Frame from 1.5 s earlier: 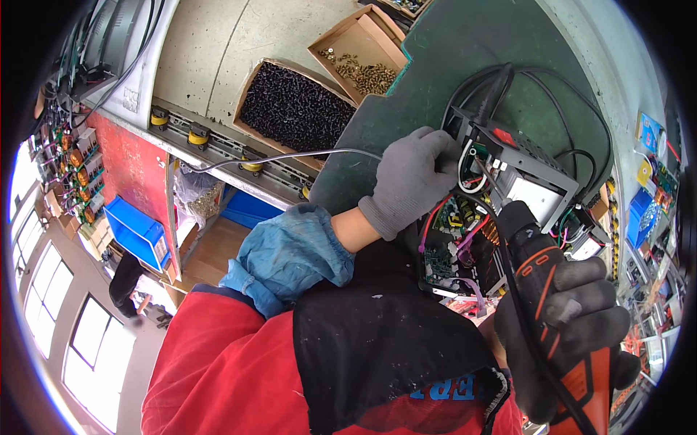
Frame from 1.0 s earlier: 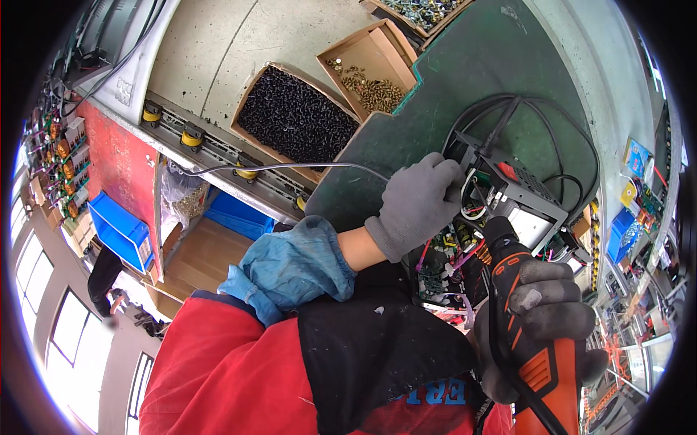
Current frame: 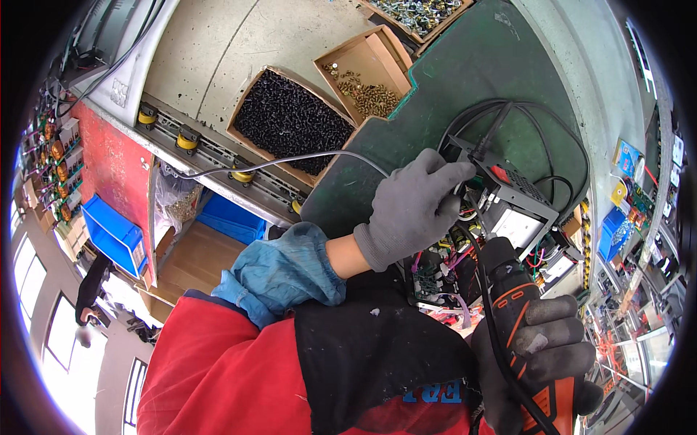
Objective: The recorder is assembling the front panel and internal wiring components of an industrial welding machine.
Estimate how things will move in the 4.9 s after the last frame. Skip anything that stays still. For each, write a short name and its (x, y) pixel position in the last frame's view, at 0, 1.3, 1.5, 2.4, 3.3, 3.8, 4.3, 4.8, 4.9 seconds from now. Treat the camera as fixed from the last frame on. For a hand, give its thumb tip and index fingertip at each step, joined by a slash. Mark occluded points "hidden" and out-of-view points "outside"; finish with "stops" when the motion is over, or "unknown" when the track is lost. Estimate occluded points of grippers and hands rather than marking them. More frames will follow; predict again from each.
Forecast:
orange and black electric screwdriver: (523, 326) (541, 329) (543, 329) (535, 321) (520, 334) (536, 326) (539, 324) (533, 319) (533, 317)
green ground wire with ring terminal: hidden (440, 205) (433, 176) (452, 179) (435, 190) (426, 196) (431, 184) (451, 187) (452, 188)
left hand: (447, 195)/(461, 175) (432, 188)/(438, 194) (414, 147)/(425, 149) (435, 191)/(435, 179) (455, 213)/(458, 191) (420, 194)/(409, 190) (426, 192)/(430, 175) (436, 198)/(437, 186) (438, 199)/(438, 189)
right hand: outside/(544, 375) (565, 413)/(552, 387) (567, 414)/(562, 386) (563, 378)/(554, 379) (550, 324)/(539, 348) (577, 385)/(558, 378) (596, 385)/(560, 383) (566, 376)/(560, 373) (557, 372)/(552, 372)

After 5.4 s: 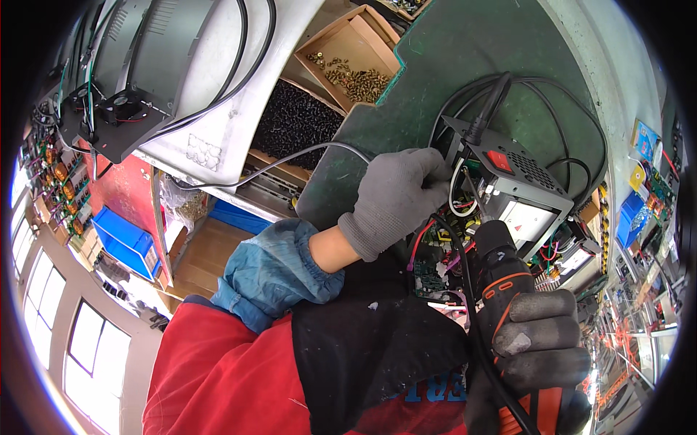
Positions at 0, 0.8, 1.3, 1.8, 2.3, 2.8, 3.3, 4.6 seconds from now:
orange and black electric screwdriver: (516, 315) (502, 309) (502, 307) (505, 299) (518, 295) (517, 285) (536, 296) (497, 428)
left hand: (443, 186)/(441, 175) (442, 190)/(442, 179) (440, 190)/(444, 176) (440, 192)/(446, 182) (452, 190)/(448, 163) (453, 195)/(449, 171) (468, 202)/(464, 180) (402, 103)/(398, 103)
right hand: outside/(530, 398) (424, 432)/(560, 413) (434, 432)/(555, 408) (427, 418)/(593, 399) (459, 432)/(586, 377) (454, 394)/(532, 323) (483, 387)/(594, 340) outside

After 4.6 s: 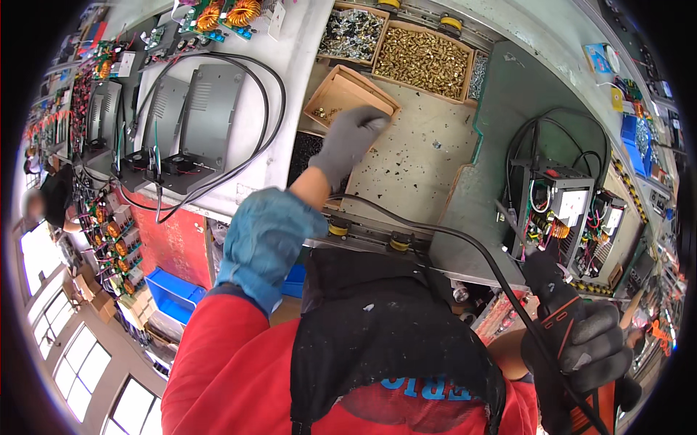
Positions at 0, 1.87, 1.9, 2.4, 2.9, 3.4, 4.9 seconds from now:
orange and black electric screwdriver: (566, 337) (618, 341) (619, 341) (629, 314) (636, 265) (625, 251) (598, 207)
green ground wire with ring terminal: hidden (597, 209) (597, 209) (597, 209) (597, 209) (464, 134) (496, 155)
left hand: (385, 119)/(385, 123) (588, 222)/(588, 203) (577, 226)/(576, 207) (554, 201)/(556, 187) (531, 205)/(540, 174) (508, 137)/(508, 138) (500, 162)/(498, 158)
right hand: (582, 395)/(571, 371) (602, 387)/(621, 373) (604, 383)/(622, 370) (621, 365)/(642, 355) (641, 318)/(653, 300) (648, 334)/(665, 302) (627, 247)/(636, 236)

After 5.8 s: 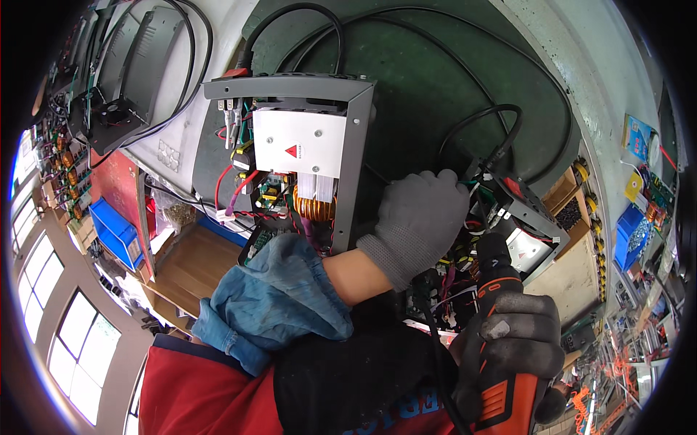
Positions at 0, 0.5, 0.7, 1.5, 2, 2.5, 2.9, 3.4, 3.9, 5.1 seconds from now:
orange and black electric screwdriver: (505, 321) (520, 302) (525, 295) (501, 314) (498, 328) (476, 304) (495, 389) (513, 384) (559, 385) (543, 362)
left hand: (439, 209)/(440, 200) (448, 215)/(443, 213) (446, 220)/(443, 215) (452, 225)/(448, 214) (451, 226)/(445, 212) (453, 226)/(450, 216) (476, 221)/(477, 201) (473, 226)/(478, 214) (484, 253)/(487, 231) (450, 230)/(446, 218)
right hand: (478, 403)/(565, 351) (595, 368)/(521, 335) (555, 387)/(527, 293) (520, 419)/(493, 341) (455, 412)/(517, 332) (415, 350)/(471, 360) outside outside/(503, 425) outside/(566, 421) (512, 433)/(552, 398)

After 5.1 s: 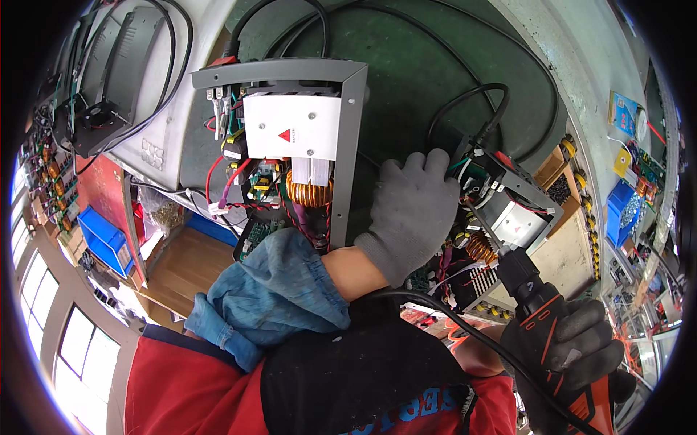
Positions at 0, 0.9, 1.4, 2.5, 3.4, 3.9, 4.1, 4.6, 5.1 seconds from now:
orange and black electric screwdriver: (551, 331) (532, 298) (526, 289) (499, 317) (445, 325) (559, 298) (557, 293) (544, 290) (559, 281)
left hand: (440, 207)/(436, 195) (445, 188)/(443, 181) (443, 193)/(441, 185) (437, 194)/(443, 171) (449, 187)/(446, 167) (442, 195)/(444, 184) (442, 198)/(446, 185) (446, 200)/(450, 189) (446, 190)/(445, 177)
right hand: (528, 408)/(565, 367) (515, 375)/(549, 352) (458, 318)/(499, 318) (426, 381)/(523, 357) (404, 333)/(442, 339) (515, 292)/(610, 223) (525, 287)/(614, 223) (504, 275)/(599, 223) (511, 272)/(592, 202)

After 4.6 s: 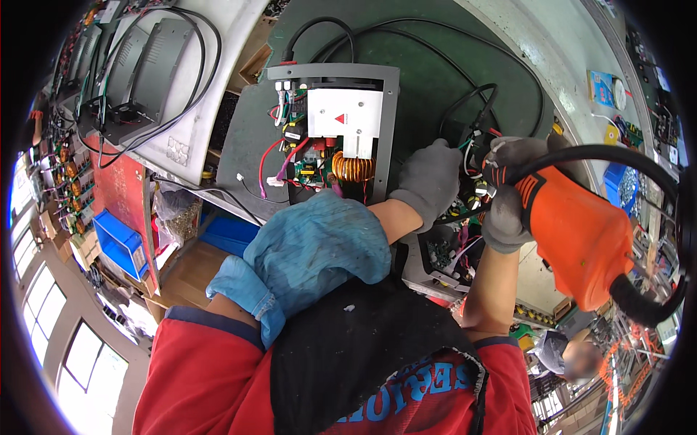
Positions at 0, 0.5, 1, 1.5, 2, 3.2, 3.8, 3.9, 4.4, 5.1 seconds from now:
orange and black electric screwdriver: (536, 198) (548, 193) (598, 286) (517, 277) (526, 265) (548, 275) (500, 297) stops
green ground wire with ring terminal: (463, 145) (459, 140) (452, 136) (447, 135) hidden hidden (450, 136) (450, 135) hidden hidden
left hand: (448, 177)/(450, 168) (447, 168)/(445, 158) (448, 164)/(440, 142) (444, 155)/(440, 132) (454, 137)/(441, 117) (442, 146)/(438, 135) (441, 154)/(426, 141) (442, 156)/(426, 143) (451, 151)/(445, 131) (452, 147)/(449, 136)
right hand: (498, 187)/(565, 138) (502, 183)/(558, 129) (587, 324)/(642, 243) (536, 279)/(524, 241) (538, 269)/(526, 234) (575, 329)/(601, 239) (498, 295)/(495, 283) (492, 293)/(485, 284) (491, 296)/(495, 266) (495, 297)/(496, 267)

